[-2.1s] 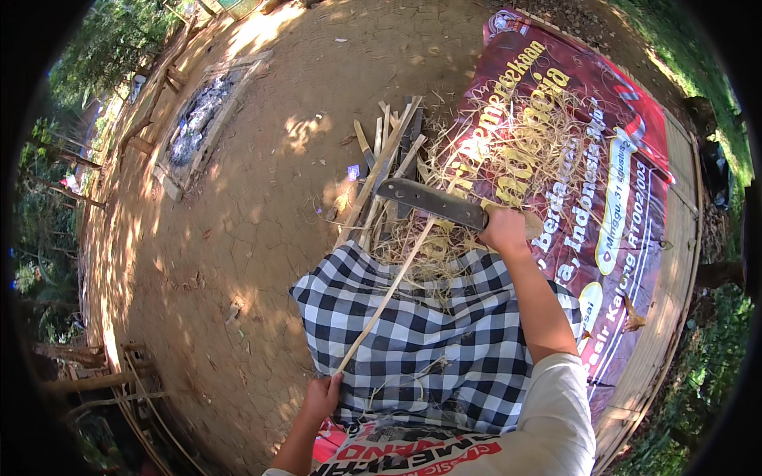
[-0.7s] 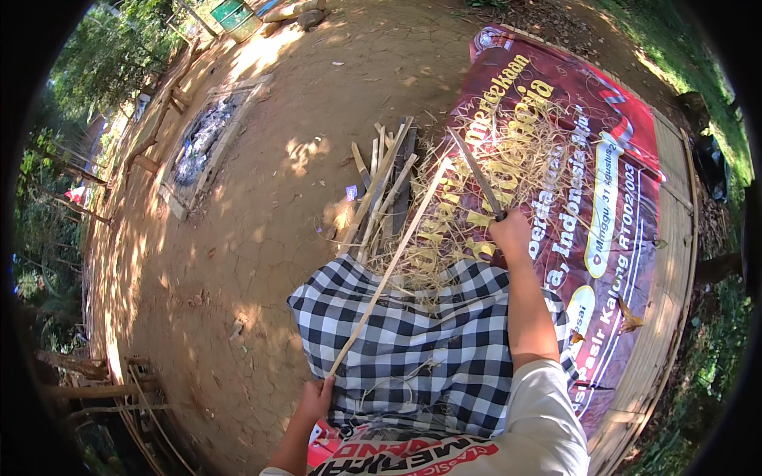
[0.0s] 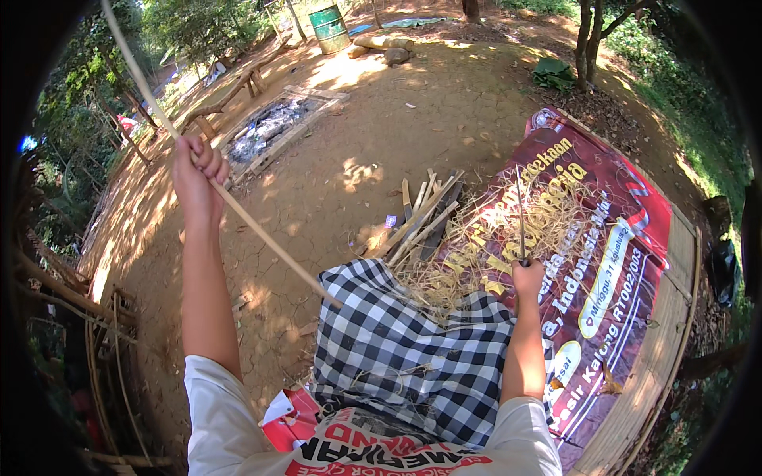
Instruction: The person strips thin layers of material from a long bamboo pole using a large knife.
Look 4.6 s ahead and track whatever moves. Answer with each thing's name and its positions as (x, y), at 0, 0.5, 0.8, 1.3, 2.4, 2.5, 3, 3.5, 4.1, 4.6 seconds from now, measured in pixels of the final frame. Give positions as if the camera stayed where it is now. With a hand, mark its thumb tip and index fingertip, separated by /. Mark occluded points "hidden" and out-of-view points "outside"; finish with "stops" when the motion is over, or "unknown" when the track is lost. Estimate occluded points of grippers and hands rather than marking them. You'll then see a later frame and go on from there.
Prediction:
large knife with wooden handle: (523, 233) (532, 237) (535, 242) (550, 259) (552, 241) (530, 237) (408, 292) (477, 252) (406, 292) (410, 290)
long thin bamboo strip: (202, 170) (290, 220) (387, 280) (452, 285) (442, 269) (433, 265) (429, 285) (437, 287) (446, 271) (431, 271)
left hand: (177, 143)/(197, 157) (288, 211)/(310, 195) (407, 264)/(417, 249) (447, 356)/(454, 340) (325, 360)/(322, 373) stops
right hand: (516, 262)/(520, 267) (506, 248)/(505, 253) (501, 248)/(507, 251) (525, 251)/(532, 255) (520, 258)/(523, 259) (507, 261)/(510, 263) (439, 311)/(441, 300) (485, 282)/(491, 274) (441, 307)/(444, 296) (447, 303)/(448, 293)

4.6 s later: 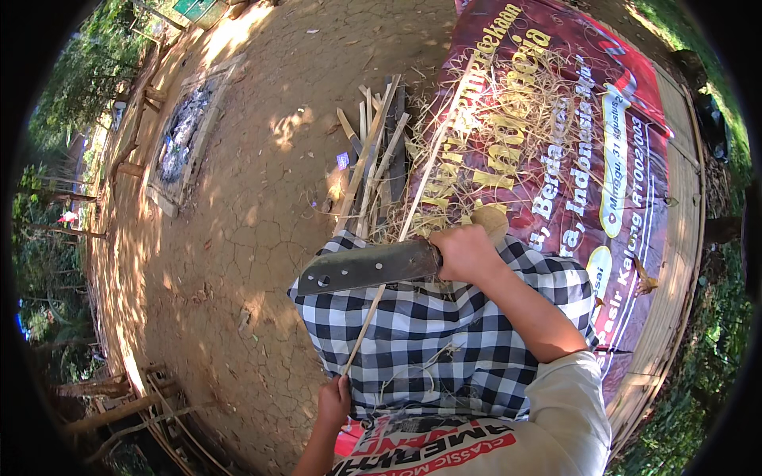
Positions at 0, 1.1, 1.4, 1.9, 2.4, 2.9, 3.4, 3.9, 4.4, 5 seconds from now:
large knife with wooden handle: (395, 263) (415, 222) (422, 201) (462, 179) (441, 210) (447, 254) (440, 253) (481, 199) (558, 148) (509, 171)
long thin bamboo strip: (411, 214) (393, 210) (390, 216) (416, 218) (393, 240) (408, 233) (401, 254) (414, 251) (410, 253) (408, 215)
left hand: (344, 377)/(346, 388) (343, 375)/(344, 385) (342, 374)/(342, 385) (339, 371)/(337, 381) (333, 390)/(334, 398) (331, 390)/(330, 396) (327, 393)/(324, 400) (319, 402)/(316, 407) (318, 398)/(314, 402) (335, 375)/(336, 388)
right hand: (446, 261)/(443, 248) (462, 225)/(462, 214) (463, 227)/(466, 217) (493, 201)/(496, 192) (482, 219)/(485, 211) (494, 240)/(494, 231) (485, 250)/(484, 239) (516, 222)/(518, 210) (553, 187)/(559, 186) (526, 215)/(531, 198)

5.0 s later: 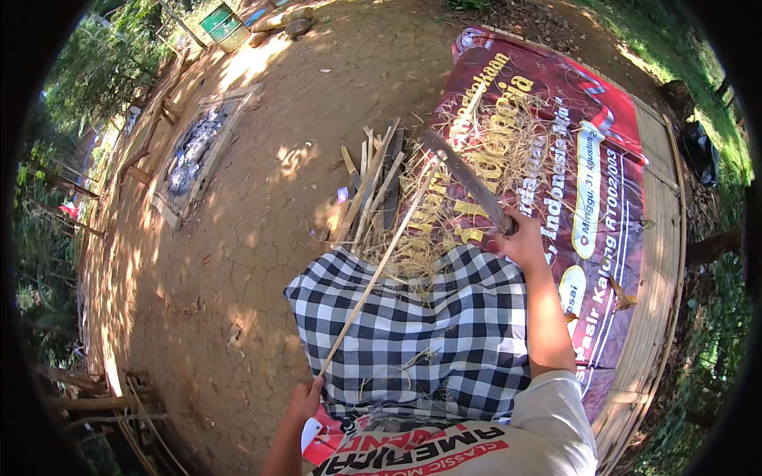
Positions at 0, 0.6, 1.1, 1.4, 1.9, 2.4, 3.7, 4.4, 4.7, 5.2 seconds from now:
large knife with wooden handle: (482, 196) (489, 183) (478, 216) (495, 217) (502, 229) (512, 232) (505, 226) (478, 239) (446, 273) (455, 261)
long thin bamboo strip: (396, 238) (427, 242) (427, 249) (438, 266) (447, 276) (450, 279) (445, 256) (448, 260) (449, 270) (408, 236)
right hand: (497, 233)/(502, 219) (491, 225)/(495, 220) (485, 259)/(494, 255) (494, 263)/(503, 258) (499, 278)/(508, 272) (510, 280)/(516, 274) (488, 283)/(494, 276) (481, 296)/(487, 287) (455, 321)/(460, 311) (457, 312)/(462, 301)

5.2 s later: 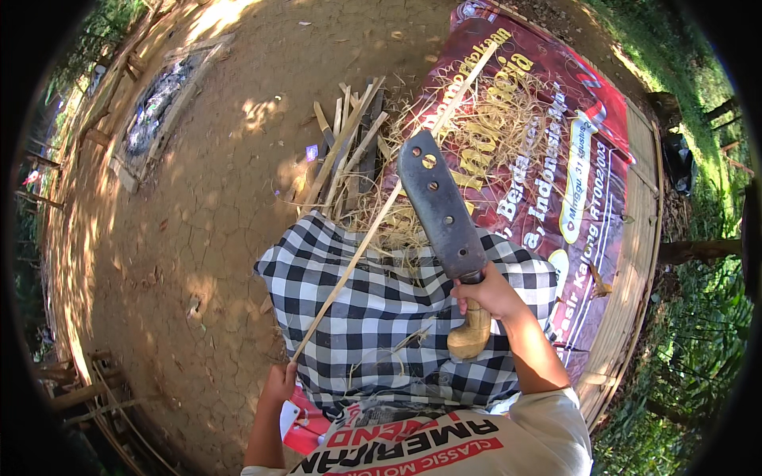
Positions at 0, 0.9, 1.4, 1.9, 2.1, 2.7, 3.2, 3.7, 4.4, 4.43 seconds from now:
large knife with wooden handle: (455, 237) (449, 250) (469, 226) (488, 214) (461, 231) (467, 217) (465, 205) (431, 220) (430, 225) (435, 220)
long thin bamboo strip: (391, 202) (423, 234) (430, 226) (430, 217) (418, 220) (425, 215) (426, 218) (426, 209) (418, 206) (417, 209)
right hand: (454, 292)/(460, 280) (464, 297)/(468, 292) (470, 280)/(476, 273) (480, 270)/(486, 261) (463, 282)/(467, 271) (469, 278)/(473, 268) (460, 271)/(464, 263) (449, 282)/(451, 272) (430, 291)/(434, 282) (431, 286)/(435, 277)

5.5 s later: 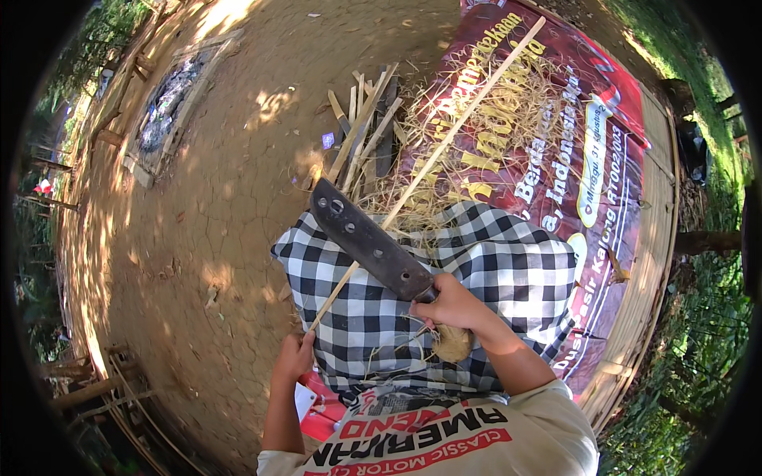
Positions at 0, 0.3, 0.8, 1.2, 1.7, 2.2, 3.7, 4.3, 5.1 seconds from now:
large knife with wooden handle: (392, 263) (477, 182) (436, 241) (472, 220) (436, 267) (451, 243) (433, 262) (419, 268) (461, 229)
long thin bamboo strip: (421, 175) (421, 191) (433, 203) (427, 217) (431, 240) (429, 232) (434, 214) (442, 213) (443, 207)
right hand: (413, 308)/(419, 304) (465, 240)/(477, 238) (449, 288)/(457, 284) (464, 269)/(473, 260) (450, 314)/(454, 307) (450, 295)/(455, 288) (439, 313)/(443, 304) (433, 318)/(436, 311) (453, 288)/(456, 282)

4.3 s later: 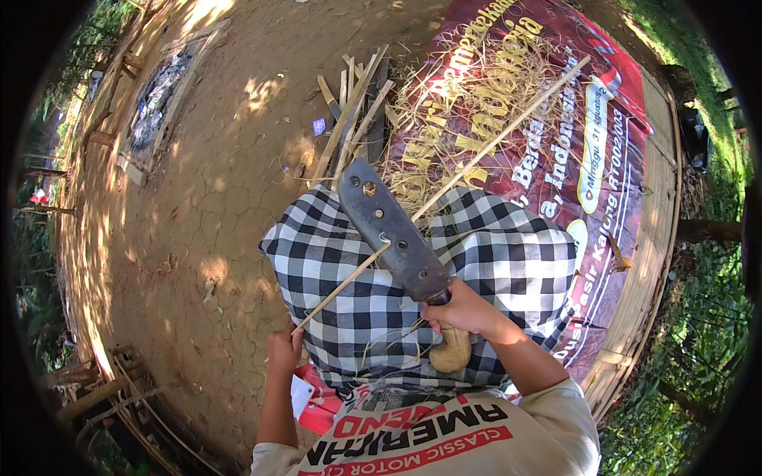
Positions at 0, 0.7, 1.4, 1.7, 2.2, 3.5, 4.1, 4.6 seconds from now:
large knife with wooden handle: (411, 258) (455, 217) (440, 226) (395, 268) (422, 243) (451, 215) (383, 230) (381, 264)
long thin bamboo strip: (436, 196) (437, 191) (439, 186) (432, 189) (436, 183) (411, 174) (395, 170) (405, 180)
left hand: (301, 329)/(297, 334) (303, 328)/(299, 333) (305, 327)/(301, 334) (305, 327)/(300, 335) (305, 327)/(301, 335) (306, 332)/(301, 356) (309, 339)/(310, 362) (320, 339)/(313, 365)
right hand: (426, 310)/(429, 303) (447, 279)/(450, 273) (440, 292)/(445, 281) (414, 315)/(417, 307) (433, 307)/(432, 295) (459, 273)/(465, 267) (432, 269)/(441, 251) (426, 261)/(423, 244)

